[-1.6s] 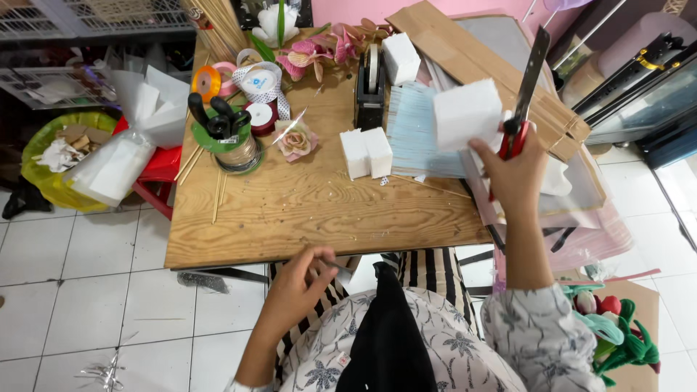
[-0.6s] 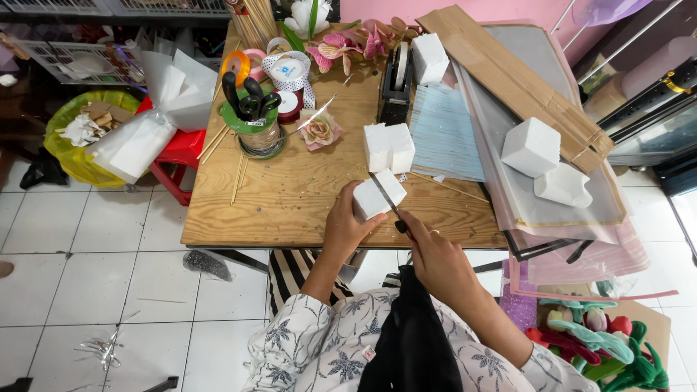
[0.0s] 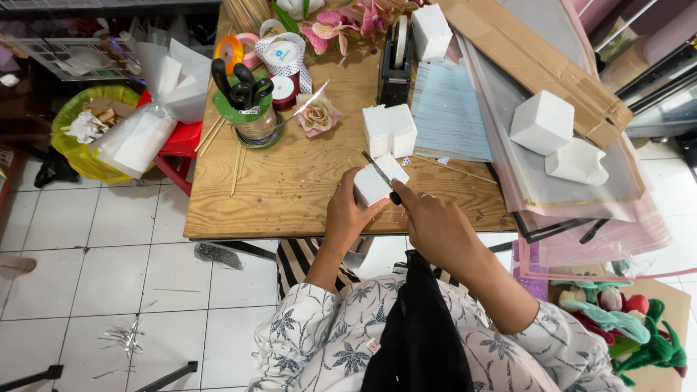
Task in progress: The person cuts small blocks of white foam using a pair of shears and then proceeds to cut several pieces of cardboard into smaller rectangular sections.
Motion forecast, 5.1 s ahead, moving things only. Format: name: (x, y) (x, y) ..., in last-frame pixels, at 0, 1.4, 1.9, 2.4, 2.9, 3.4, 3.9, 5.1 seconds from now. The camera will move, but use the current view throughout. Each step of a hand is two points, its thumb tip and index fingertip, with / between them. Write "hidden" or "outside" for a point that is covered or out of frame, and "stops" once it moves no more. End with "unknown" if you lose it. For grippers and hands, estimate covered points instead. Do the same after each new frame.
red utility knife: (392, 191) (391, 192) (391, 196) (406, 207) (398, 205) (406, 214) (406, 217) (419, 165)
left hand: (389, 201)/(361, 169) (390, 201)/(361, 168) (370, 226)/(405, 146) (370, 227)/(401, 160) (369, 226)/(399, 158) (371, 229)/(401, 159) (369, 223)/(400, 155) (374, 213)/(353, 176)
right hand: (412, 213)/(397, 187) (406, 207)/(395, 188) (409, 206)/(394, 192) (441, 230)/(411, 201) (431, 221)/(404, 198) (438, 233)/(411, 207) (428, 236)/(409, 212) (388, 188)/(413, 170)

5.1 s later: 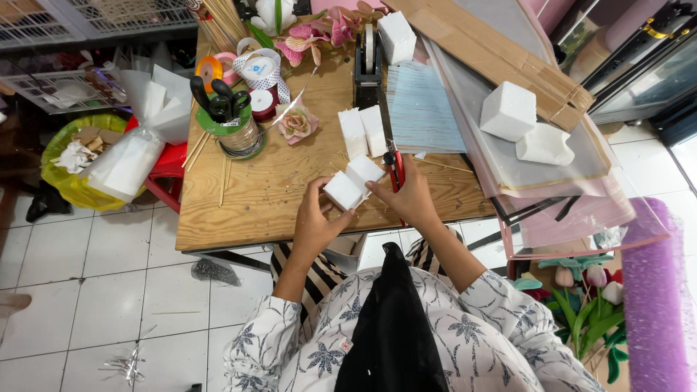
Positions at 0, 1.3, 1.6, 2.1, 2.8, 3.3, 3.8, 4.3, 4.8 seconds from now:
white foam block: (354, 182) (326, 127) (322, 134) stops
white foam block: (509, 111) (501, 106) (501, 112) (400, 187) (374, 174) stops
red utility knife: (393, 161) (523, 86) (533, 96) (446, 149) (397, 204) (397, 205) (387, 196) (387, 189) (384, 189)
pale pink artificial rose: (296, 123) (282, 125) stops
left hand: (354, 211)/(331, 177) (368, 140)/(322, 112) (373, 170)/(332, 142) (396, 225)/(359, 160) (385, 201)/(349, 167) stops
right hand: (366, 185)/(389, 166) (485, 102)/(519, 93) (492, 120)/(537, 105) (425, 180)/(431, 160) (413, 225)/(400, 199) (414, 227)/(401, 198) (412, 221)/(393, 191) (416, 205)/(391, 184) (403, 202)/(386, 182)

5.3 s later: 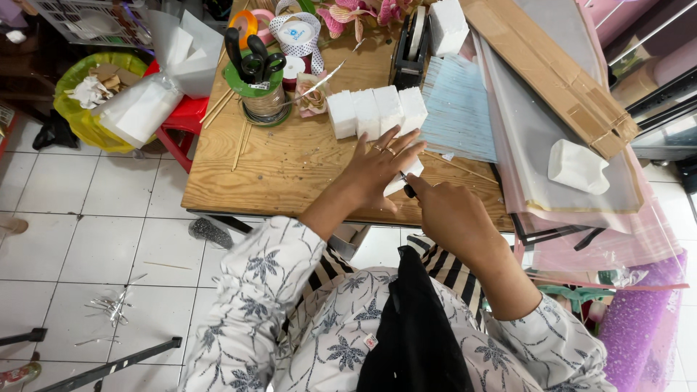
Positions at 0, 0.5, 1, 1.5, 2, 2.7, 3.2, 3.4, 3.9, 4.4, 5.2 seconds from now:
white foam block: (405, 176) (405, 184) (405, 180) (402, 182) (400, 183) (396, 181) (395, 175) (402, 182) (394, 117) (374, 67) (360, 56)
white foam block: (448, 27) (448, 27) (448, 27) (448, 27) (448, 27) (448, 27) (448, 27) (448, 27) (448, 27) (448, 27) (477, 30)
red utility knife: (408, 188) (417, 203) (415, 202) (418, 210) (411, 208) (411, 213) (461, 242) (466, 174) (477, 85) (418, 43) (540, 26)
left hand: (392, 214)/(424, 144) (389, 202)/(421, 157) (391, 199)/(423, 152) (390, 200)/(422, 152) (392, 202)/(423, 154) (390, 200)/(420, 152) (386, 202)/(422, 151) (390, 203)/(420, 143) (387, 140)/(363, 112) (382, 73)/(364, 48) (374, 176)/(369, 152)
right hand: (426, 206)/(414, 183) (444, 233)/(424, 201) (441, 228)/(420, 199) (438, 232)/(432, 214) (430, 229)/(421, 215) (432, 236)/(420, 212) (475, 269)/(471, 243) (435, 210)/(462, 192) (433, 107)/(461, 96) (395, 51)/(408, 52) (495, 51)/(519, 45)

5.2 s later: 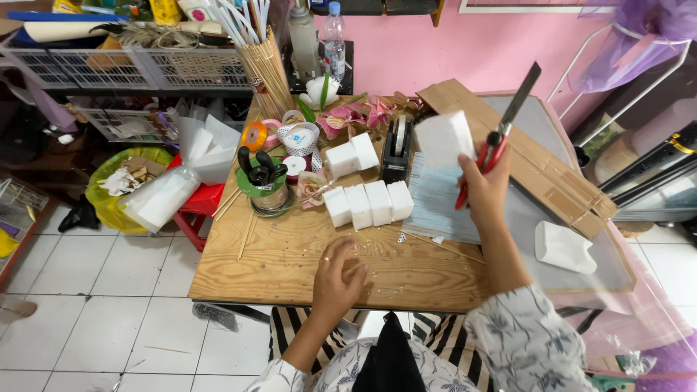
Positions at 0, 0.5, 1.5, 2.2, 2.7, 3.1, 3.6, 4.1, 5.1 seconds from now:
white foam block: (445, 139) (400, 277) (403, 253) (402, 250) (401, 251) (402, 251) (400, 251) (405, 263) (366, 166)
red utility knife: (497, 137) (436, 245) (423, 290) (415, 281) (420, 291) (419, 293) (420, 303) (466, 322) (401, 141)
left hand: (366, 266)/(360, 243) (403, 302)/(383, 244) (398, 279)/(383, 248) (397, 277)/(381, 249) (400, 280)/(380, 249) (398, 278)/(383, 250) (397, 278)/(382, 251) (396, 287)/(384, 237) (369, 188)/(352, 150)
right hand: (463, 156)/(482, 151) (422, 284)/(430, 254) (437, 313)/(427, 285) (425, 298)/(415, 276) (437, 308)/(423, 287) (438, 315)/(424, 291) (437, 323)/(425, 298) (476, 350)/(469, 316) (376, 164)/(404, 132)

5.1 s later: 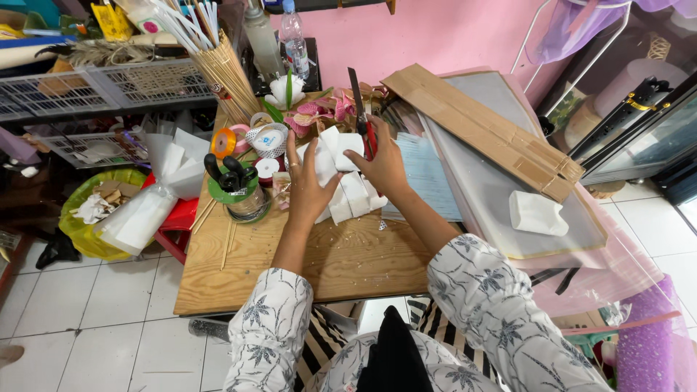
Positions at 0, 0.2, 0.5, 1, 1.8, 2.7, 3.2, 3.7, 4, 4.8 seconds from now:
red utility knife: (365, 125) (405, 150) (412, 189) (313, 175) (258, 207) (203, 158) hidden hidden hidden hidden
black-handled scissors: (237, 172) (237, 172) (237, 172) (237, 172) (237, 172) (237, 172) (219, 169) (284, 142) (460, 163) (495, 136)
long brown cardboard strip: (484, 131) (484, 131) (484, 131) (484, 131) (484, 131) (484, 131) (484, 131) (484, 131) (484, 131) (471, 118)
left hand: (341, 175)/(318, 140) (339, 184)/(328, 161) (358, 245)/(364, 233) (312, 252)/(311, 240) (273, 258)/(293, 244) (252, 235)/(251, 234) stops
right hand: (344, 151)/(367, 116) (394, 161)/(405, 141) (414, 190)/(415, 176) (317, 184)/(316, 189) (265, 213)/(262, 196) (216, 163)/(197, 159) (202, 166)/(204, 155) (296, 128)/(306, 127) (464, 175)/(474, 193) (499, 153)/(502, 149)

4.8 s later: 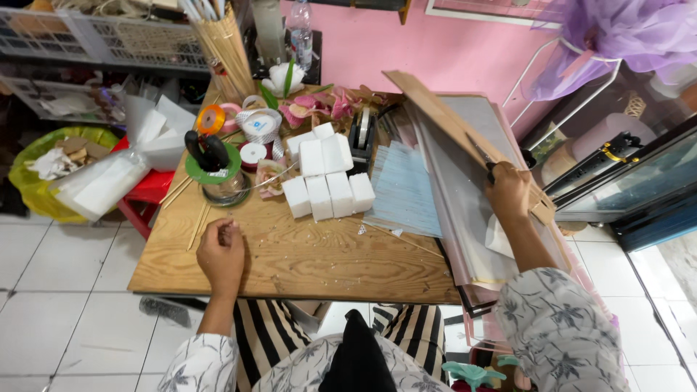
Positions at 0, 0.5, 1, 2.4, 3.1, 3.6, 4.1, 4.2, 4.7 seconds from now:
black-handled scissors: (488, 163) (468, 259) (466, 256) (385, 308) (393, 310) (396, 305) (392, 306) stops
long brown cardboard strip: (468, 142) (364, 225) (393, 254) (436, 230) (446, 238) (438, 253) (434, 253) (431, 252) (431, 259)
left hand: (234, 226)/(230, 223) (292, 258)/(306, 223) (267, 280)/(263, 258) (307, 248)/(291, 225) (313, 245)/(296, 222) (334, 262)/(313, 232) (329, 268)/(304, 239) (328, 270)/(303, 239) (330, 277)/(304, 245)
right hand: (489, 181)/(493, 177) (483, 274)/(502, 308) (490, 287)/(492, 296) (376, 340)/(373, 323) (375, 338)/(379, 328) (378, 332)/(383, 322) (374, 332)/(381, 325) (375, 330)/(380, 323) (374, 324)/(379, 317)

